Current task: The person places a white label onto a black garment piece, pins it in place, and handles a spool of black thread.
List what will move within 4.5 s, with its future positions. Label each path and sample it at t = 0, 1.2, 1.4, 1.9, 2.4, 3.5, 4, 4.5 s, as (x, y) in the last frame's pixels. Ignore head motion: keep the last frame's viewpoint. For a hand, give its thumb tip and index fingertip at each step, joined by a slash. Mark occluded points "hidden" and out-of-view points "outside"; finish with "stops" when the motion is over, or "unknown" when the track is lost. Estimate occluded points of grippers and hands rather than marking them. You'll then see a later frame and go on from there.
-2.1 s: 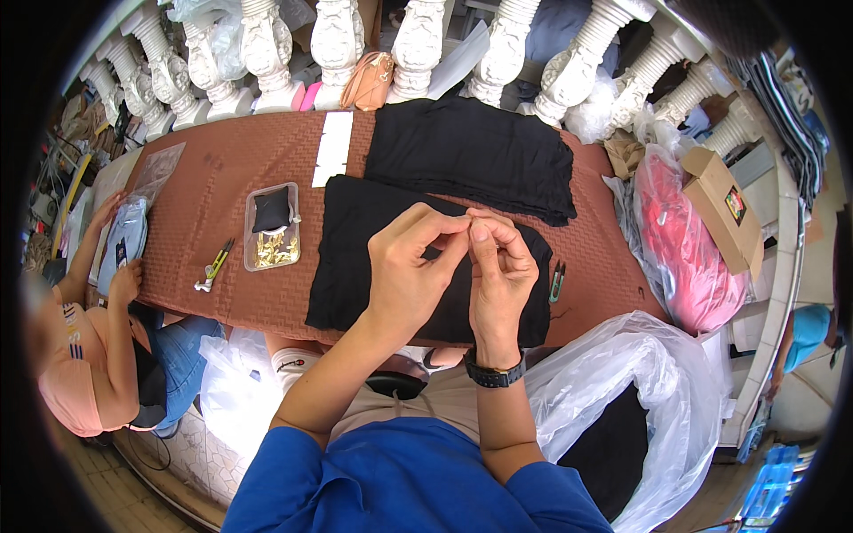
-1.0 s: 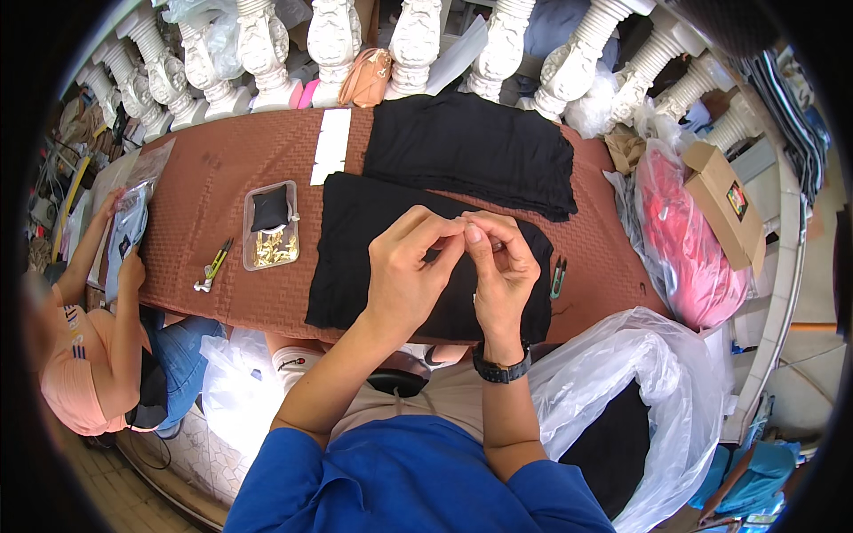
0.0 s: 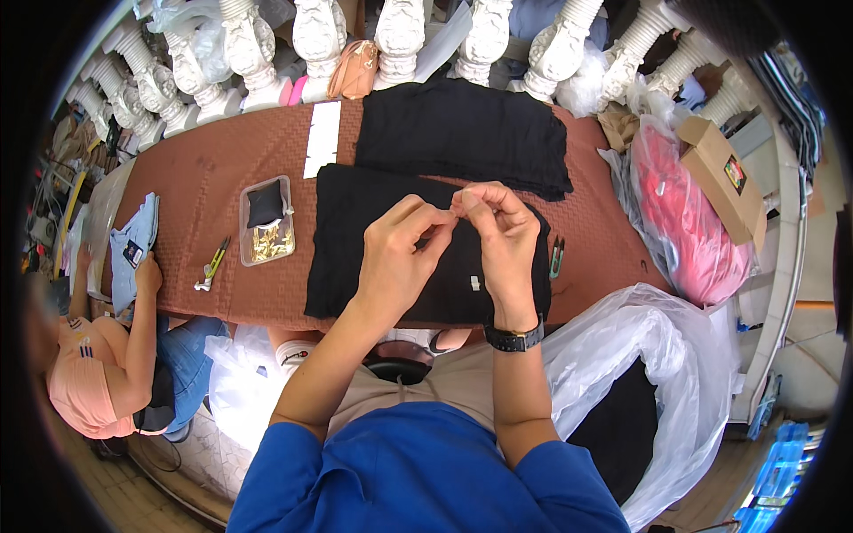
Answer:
sewing needle: hidden hidden hidden (419, 174) (419, 173) (428, 141) (425, 154) hidden
left hand: (450, 224)/(448, 218) (408, 211)/(414, 200) (406, 203)/(413, 191) (413, 213)/(408, 207) (426, 214)/(425, 216) (379, 257)/(382, 263) (378, 260)/(381, 267) (382, 273)/(382, 278)
right hand: (468, 196)/(463, 193) (426, 215)/(435, 206) (420, 208)/(428, 202) (424, 189)/(429, 191) (423, 189)/(427, 190) (420, 154)/(421, 160) (421, 168)/(423, 170) (438, 165)/(439, 163)

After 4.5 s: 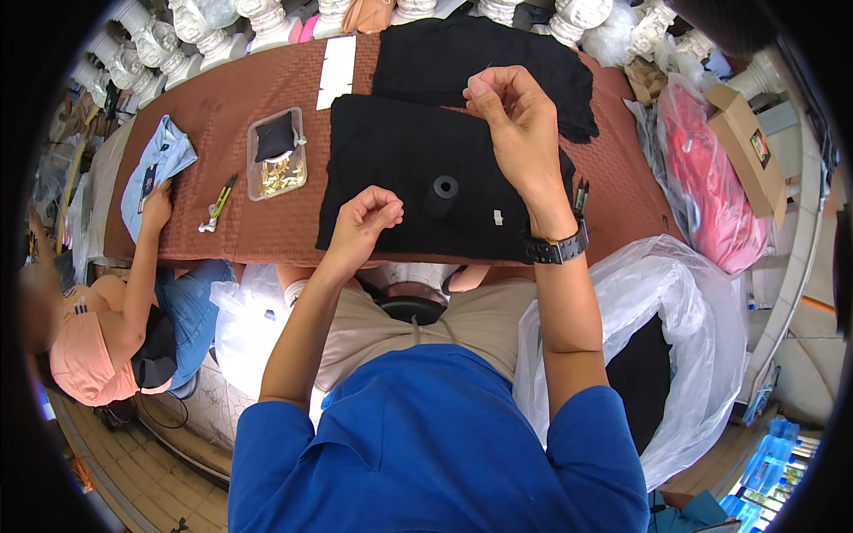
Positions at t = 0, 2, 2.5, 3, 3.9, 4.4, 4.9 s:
green thread snips: (581, 197) (581, 197) (581, 197) (581, 197) (581, 197) (596, 157) (475, 158)
left hand: (400, 202)/(400, 207) (471, 161)/(470, 165) (461, 165)/(463, 176) (455, 169)/(461, 171) (391, 154)/(398, 149) (409, 145)/(416, 141) (416, 132)/(424, 131)

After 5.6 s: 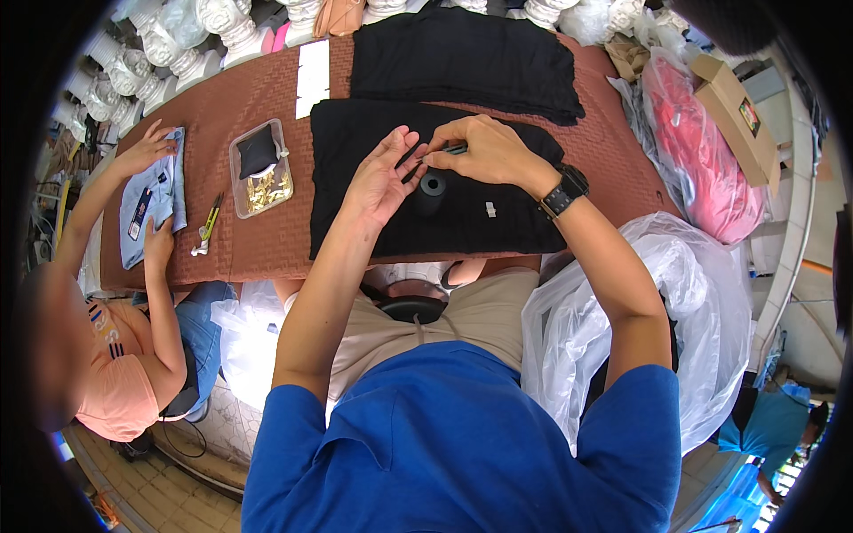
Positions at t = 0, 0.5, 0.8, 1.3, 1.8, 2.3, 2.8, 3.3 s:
black thread spool: (431, 192) (431, 192) (431, 192) (431, 192) (423, 198) (266, 77) (252, 94) (224, 63)
green thread snips: (450, 149) (451, 149) (454, 153) (552, 175) (604, 192) stops
left hand: (402, 134)/(405, 127) (403, 133)/(406, 125) (401, 132)/(404, 126) (377, 117)/(387, 119) (367, 169)/(373, 170) (375, 182)/(378, 180) (375, 187)/(377, 181) (369, 183)/(373, 181)
right hand: (433, 162)/(436, 153) (431, 162)/(435, 155) (438, 163)/(442, 157) (603, 179)/(613, 180) (427, 219)/(414, 178) (262, 78)/(266, 54) (252, 101)/(259, 62) (696, 518)/outside

